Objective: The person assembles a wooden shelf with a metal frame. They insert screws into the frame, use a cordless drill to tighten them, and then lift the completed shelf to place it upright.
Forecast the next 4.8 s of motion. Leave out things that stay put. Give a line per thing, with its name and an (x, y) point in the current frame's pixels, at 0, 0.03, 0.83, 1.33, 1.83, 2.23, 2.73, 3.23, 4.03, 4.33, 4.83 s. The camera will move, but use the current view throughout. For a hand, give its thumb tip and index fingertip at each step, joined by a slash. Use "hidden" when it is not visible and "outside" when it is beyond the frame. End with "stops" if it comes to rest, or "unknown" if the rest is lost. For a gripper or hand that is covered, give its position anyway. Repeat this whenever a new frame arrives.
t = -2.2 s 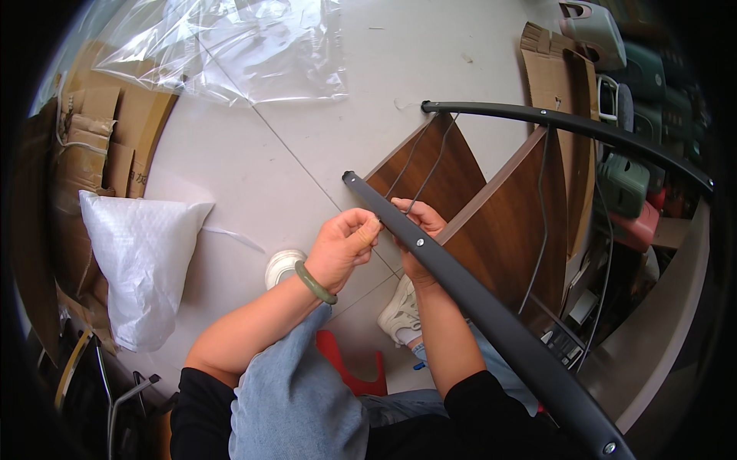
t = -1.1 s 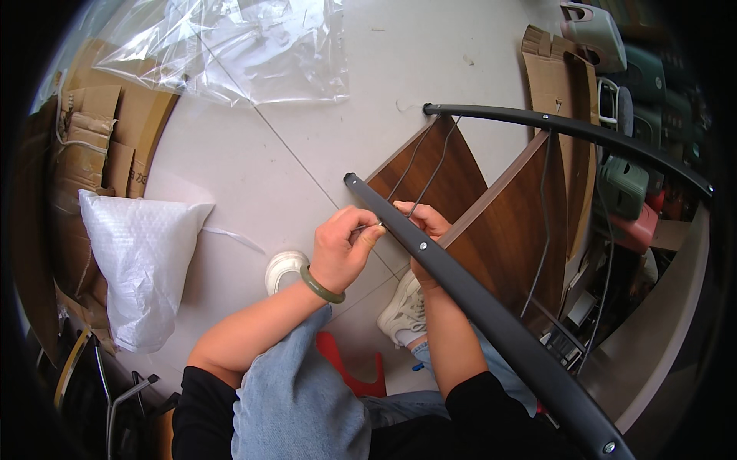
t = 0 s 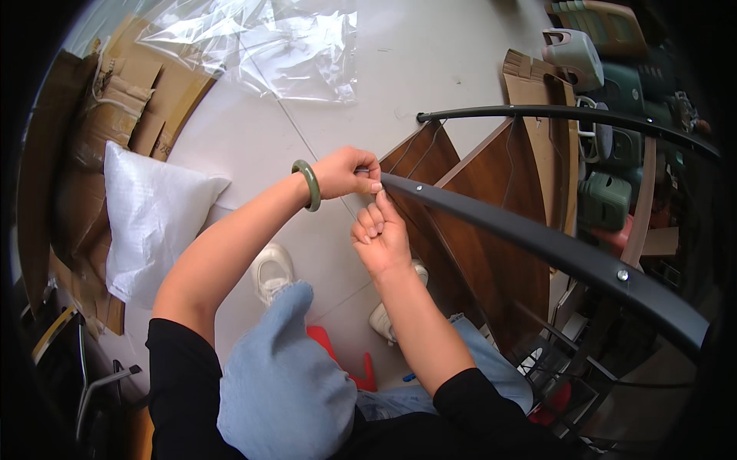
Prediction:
left hand: (379, 190)/(371, 186) (378, 190)/(372, 185) (382, 185)/(391, 183) (382, 187)/(389, 184) (383, 187)/(394, 185) (383, 186)/(394, 184) (382, 186)/(392, 185) (382, 188)/(391, 185) (378, 203)/(391, 181) (381, 205)/(390, 180) (383, 207)/(389, 183)
right hand: (384, 191)/(378, 194) (384, 191)/(378, 194) (381, 205)/(370, 201) (384, 202)/(372, 203) (383, 204)/(372, 206) (381, 203)/(370, 202) (384, 203)/(369, 203) (381, 200)/(368, 200) (384, 209)/(375, 211) (404, 209)/(399, 211) (419, 190)/(414, 182)

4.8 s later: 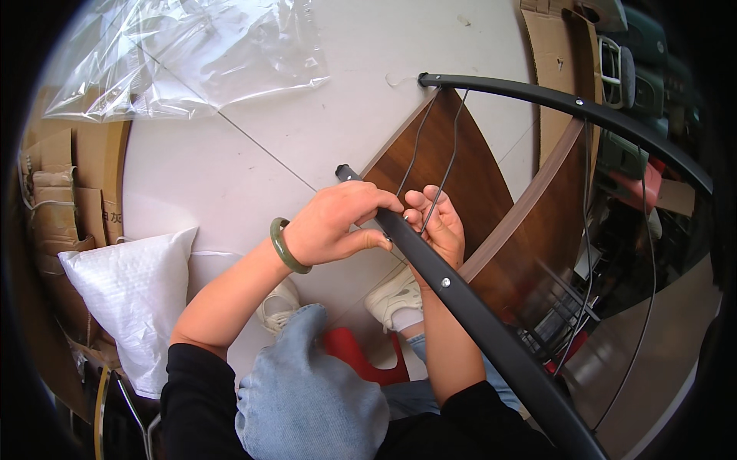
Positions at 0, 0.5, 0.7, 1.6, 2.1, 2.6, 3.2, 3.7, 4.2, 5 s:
small silver nut: hidden hidden (427, 206) (408, 216) stops
right hand: (435, 206)/(428, 191) (439, 206)/(440, 189) (432, 206)/(435, 186) (412, 219)/(415, 208) (413, 221)/(412, 213) (417, 226)/(412, 213) (417, 216)/(430, 192) (416, 217)/(431, 189) (417, 216)/(427, 192) (417, 218)/(419, 184)

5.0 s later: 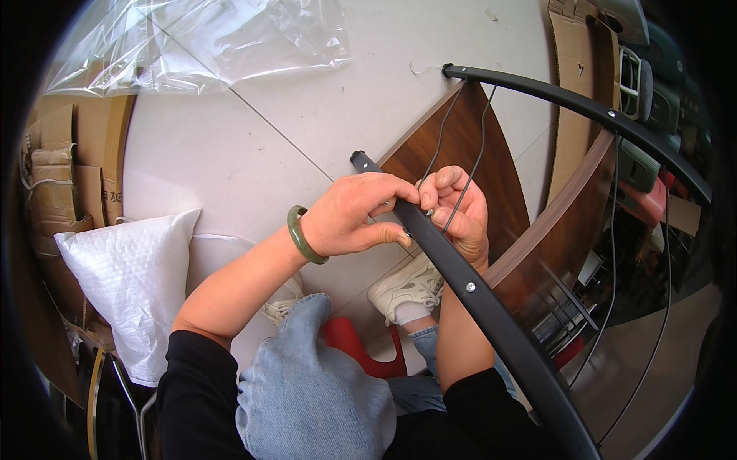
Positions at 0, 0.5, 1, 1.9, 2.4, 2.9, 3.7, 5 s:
right hand: (437, 214)/(441, 179) (437, 215)/(439, 183) (438, 210)/(429, 191) (435, 210)/(422, 206) (436, 211)/(423, 207) (435, 211)/(420, 208) (442, 225)/(434, 209) (438, 207)/(427, 200)

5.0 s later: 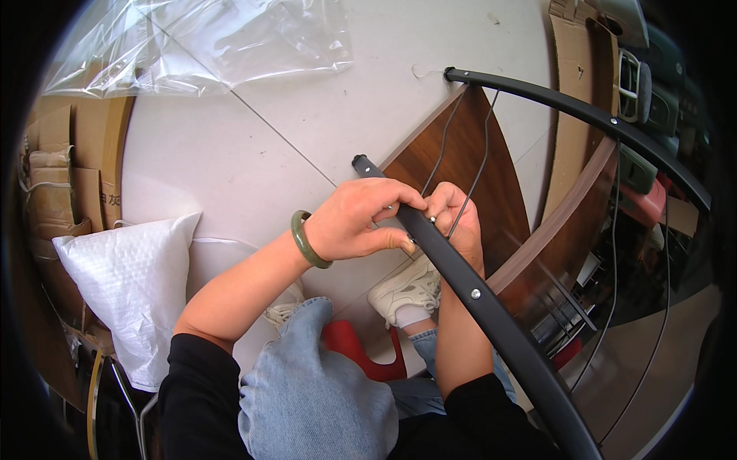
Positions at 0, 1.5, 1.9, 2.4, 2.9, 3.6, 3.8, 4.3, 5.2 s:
small silver bolt: (412, 240) (423, 291) hidden hidden hidden hidden hidden hidden hidden
small silver nut: (432, 219) (446, 268) hidden hidden hidden hidden hidden hidden hidden
small silver bolt: hidden hidden hidden (529, 429) (512, 367) (476, 351) (466, 347) (494, 306) (503, 310)
red plastic stool: (364, 355) (364, 355) (364, 355) (364, 355) (364, 355) (343, 327) (367, 334) stops
left hand: (411, 254)/(415, 206) (353, 280)/(378, 278) outside (539, 420)/(536, 416) (511, 355)/(508, 356) (499, 337)/(494, 340) (498, 312)/(490, 314) (506, 306)/(500, 309) (506, 306)/(502, 306)
right hand: (441, 213)/(430, 205) (427, 319)/(418, 314) outside (527, 428)/(535, 428) (508, 371)/(507, 369) (394, 350)/(391, 346) (468, 348)/(466, 348) (493, 309)/(491, 305) (500, 312)/(500, 311)

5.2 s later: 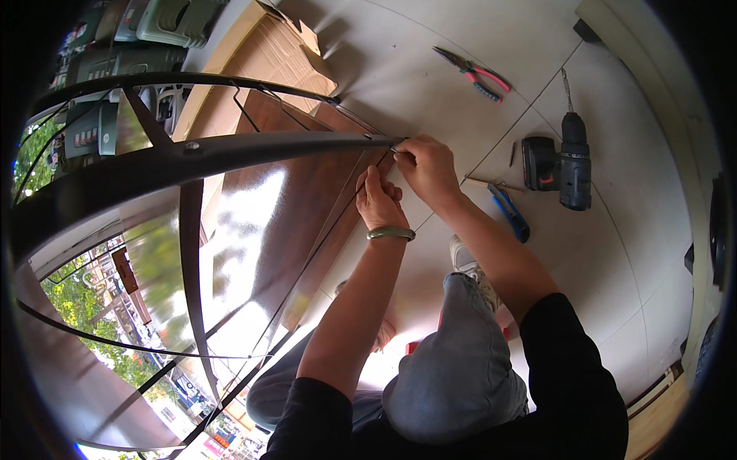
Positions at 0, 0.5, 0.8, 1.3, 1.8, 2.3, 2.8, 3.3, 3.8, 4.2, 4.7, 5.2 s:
left hand: (370, 166)/(379, 167) (369, 166)/(377, 169) (367, 166)/(377, 177) (367, 174)/(364, 163) (383, 151)/(384, 147) (376, 157)/(382, 149) (376, 158)/(379, 150) (380, 162)/(373, 150) (376, 171)/(374, 151) (377, 164)/(380, 154) (376, 165)/(379, 153) (371, 155)/(370, 143)

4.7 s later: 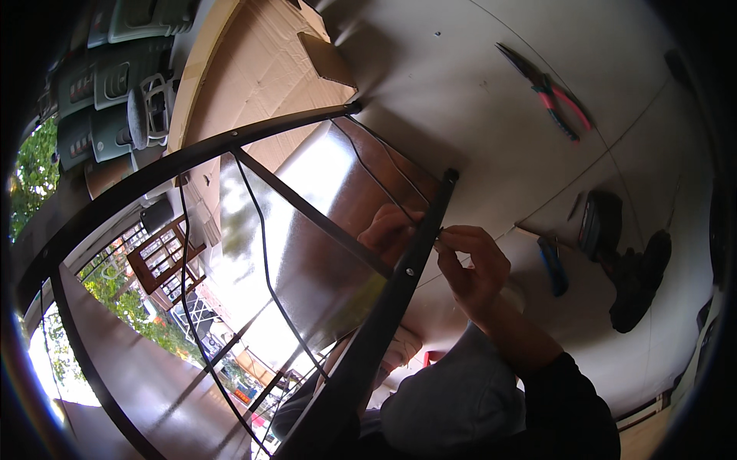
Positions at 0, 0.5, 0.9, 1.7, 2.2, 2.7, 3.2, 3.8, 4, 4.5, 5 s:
left hand: (411, 231)/(416, 217) (405, 225)/(405, 209) (404, 222)/(405, 215) (404, 220)/(410, 217) (405, 218)/(403, 210) (407, 221)/(403, 202) (408, 219)/(407, 208) (407, 218)/(409, 205) (408, 219)/(408, 205) (410, 217)/(410, 202) (405, 222)/(406, 197)
right hand: (442, 245)/(446, 237) (438, 236)/(435, 207) stops

